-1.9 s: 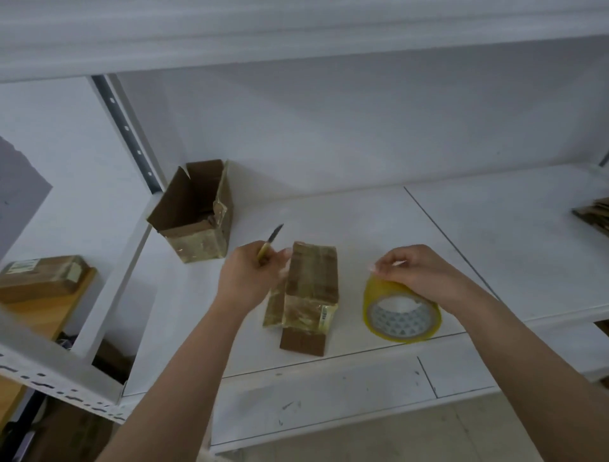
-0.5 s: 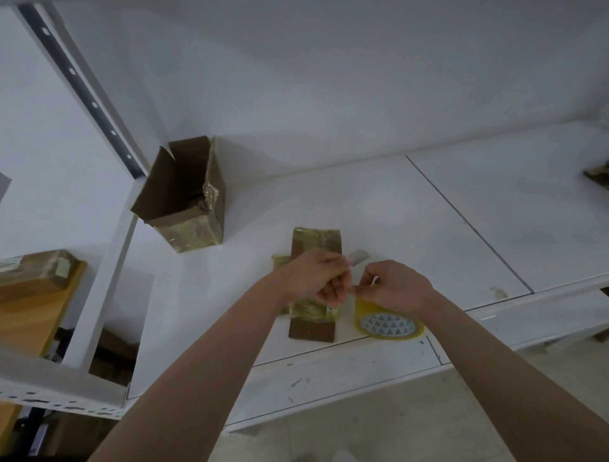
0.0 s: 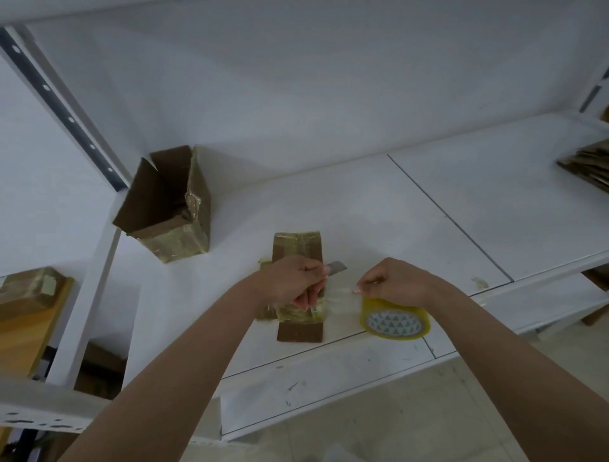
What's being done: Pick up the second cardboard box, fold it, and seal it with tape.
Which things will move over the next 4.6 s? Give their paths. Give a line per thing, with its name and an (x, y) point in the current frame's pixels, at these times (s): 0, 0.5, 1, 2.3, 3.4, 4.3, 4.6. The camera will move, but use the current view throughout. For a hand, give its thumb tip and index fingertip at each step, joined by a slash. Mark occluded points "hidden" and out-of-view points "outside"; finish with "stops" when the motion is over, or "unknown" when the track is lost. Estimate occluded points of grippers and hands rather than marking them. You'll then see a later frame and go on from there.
small taped cardboard box with shipping label: (298, 281) (298, 281) (301, 281) (289, 275) stops
yellow roll of packing tape: (395, 317) (397, 327) (405, 326) (406, 300) (381, 287) (365, 296) (366, 296)
yellow utility knife: (329, 271) (342, 277) (326, 247) (291, 280) (208, 289) (259, 310) (236, 263)
left hand: (327, 264)/(315, 289) (341, 272)/(318, 292) (343, 269)/(317, 257) (285, 303)/(317, 271) (223, 280)/(224, 300) (261, 296)/(262, 323) (235, 263)/(245, 276)
right hand: (349, 287)/(351, 292) (360, 284)/(361, 299) (372, 283)/(371, 292) (373, 253)/(368, 259) (324, 261)/(346, 266) (318, 281)/(337, 278) (319, 280)/(339, 279)

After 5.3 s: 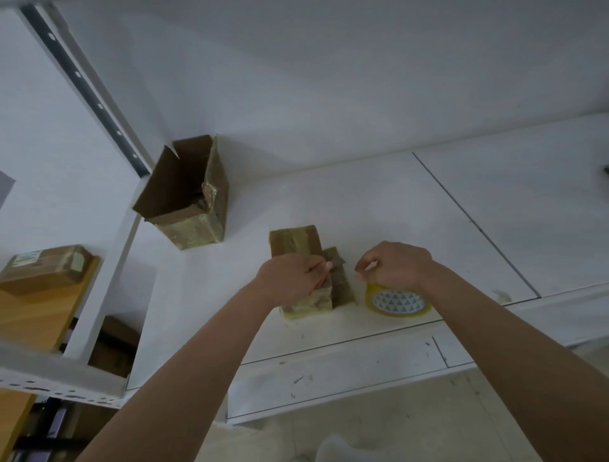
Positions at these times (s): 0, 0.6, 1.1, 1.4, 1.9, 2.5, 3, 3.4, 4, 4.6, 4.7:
yellow roll of packing tape: (398, 298) (398, 307) (417, 310) (415, 311) (413, 306) (387, 273) (418, 288) stops
yellow utility knife: (319, 268) (351, 276) (346, 263) (342, 256) (354, 248) (318, 293) (224, 332) (188, 358) stops
left hand: (329, 258)/(310, 282) (330, 269)/(321, 280) (334, 252)/(318, 280) (330, 277)/(317, 278) (385, 253)/(351, 258) (342, 277)/(344, 278) (235, 317)/(222, 301) (296, 300)/(296, 273) (261, 267)/(268, 243) (281, 254)/(288, 240) (277, 255)/(284, 243)
right hand: (352, 270)/(353, 270) (362, 269)/(357, 274) (386, 264)/(382, 274) (386, 263)/(381, 273) (379, 256)/(374, 260) (386, 246)/(384, 232) (382, 280)/(391, 255) (314, 292)/(311, 259) (315, 273)/(314, 245) (311, 258)/(319, 238) (314, 251)/(335, 261)

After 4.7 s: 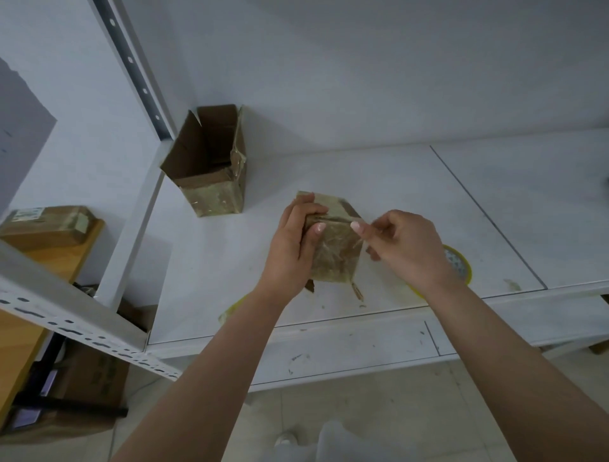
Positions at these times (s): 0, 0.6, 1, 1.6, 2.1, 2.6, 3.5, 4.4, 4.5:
small taped cardboard box with shipping label: (331, 241) (332, 238) (328, 246) (316, 265) (337, 262) (332, 264) (336, 271) stops
left hand: (317, 223)/(322, 213) (313, 217)/(320, 206) (321, 242)/(325, 229) (347, 252)/(279, 209) (317, 259)/(370, 231) (340, 277)/(333, 253) (326, 232)/(345, 224) (319, 233)/(323, 226) (317, 233)/(321, 227)
right hand: (353, 222)/(368, 235) (354, 220)/(369, 215) (353, 247)/(351, 236) (374, 260)/(349, 246) (380, 219)/(365, 220) (347, 268)/(342, 244) (362, 250)/(351, 227) (380, 239)/(363, 225) (366, 245)/(357, 222)

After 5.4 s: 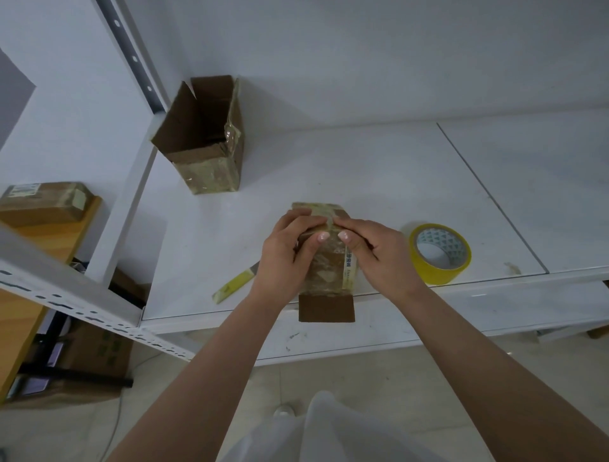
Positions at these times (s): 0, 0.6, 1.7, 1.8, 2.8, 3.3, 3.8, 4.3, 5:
small taped cardboard box with shipping label: (325, 255) (336, 247) (352, 205) (349, 201) (310, 201) (308, 209) (311, 210) (303, 189) (274, 159)
left hand: (319, 230)/(324, 219) (338, 250)/(335, 228) (313, 200)/(320, 184) (306, 210)/(308, 192) (265, 189)/(278, 179) (266, 200)/(280, 182) (264, 196)/(274, 175) (259, 165)/(258, 162) (198, 163)/(219, 160)
right hand: (341, 228)/(336, 215) (365, 243)/(357, 218) (370, 245)/(366, 248) (367, 232)/(366, 235) (326, 233)/(331, 188) (286, 199)/(303, 218) (294, 188)/(319, 165) (300, 209)/(281, 196) (279, 168)/(268, 150)

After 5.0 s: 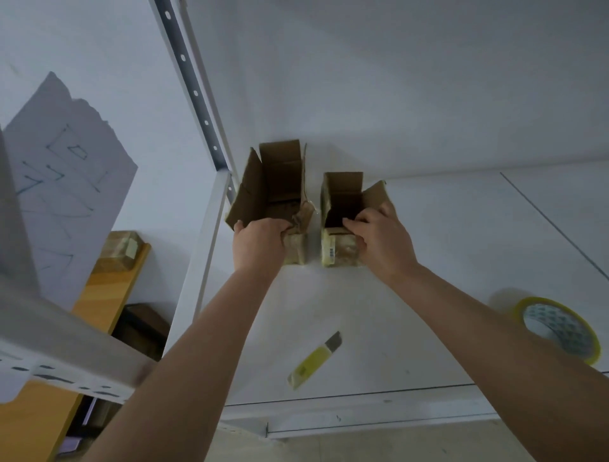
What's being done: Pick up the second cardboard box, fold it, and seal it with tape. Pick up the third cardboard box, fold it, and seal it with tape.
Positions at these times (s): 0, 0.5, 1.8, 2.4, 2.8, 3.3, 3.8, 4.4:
small taped cardboard box with shipping label: (348, 221) (331, 206) stops
larger open cardboard box: (273, 202) (274, 191) (276, 190) (278, 199) stops
left hand: (273, 228)/(292, 223) (275, 220)/(294, 213) (276, 231)/(284, 221) (421, 223)/(427, 201) outside outside outside outside
right hand: (358, 233)/(344, 213) (342, 230)/(333, 212) (355, 220)/(339, 208) (461, 244)/(464, 210) outside outside outside outside

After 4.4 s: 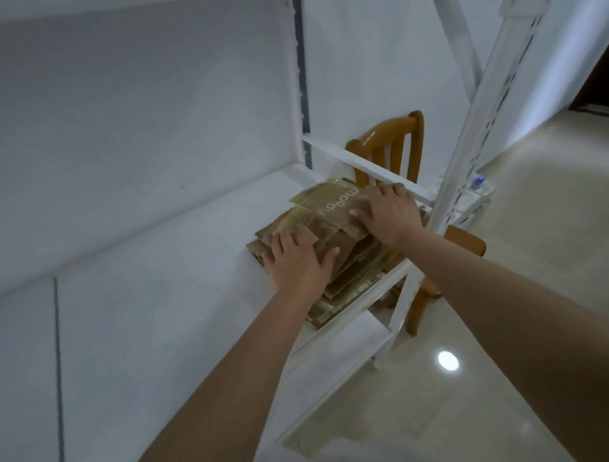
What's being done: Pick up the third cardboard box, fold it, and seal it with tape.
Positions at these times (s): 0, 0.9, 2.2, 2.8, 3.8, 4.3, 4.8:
cardboard box printed 'moody': (328, 217) (321, 205) outside outside outside outside outside
left hand: (334, 245)/(297, 223) (310, 211)/(269, 195) outside outside outside outside outside
right hand: (351, 208)/(370, 191) (346, 179)/(367, 186) outside outside outside outside outside

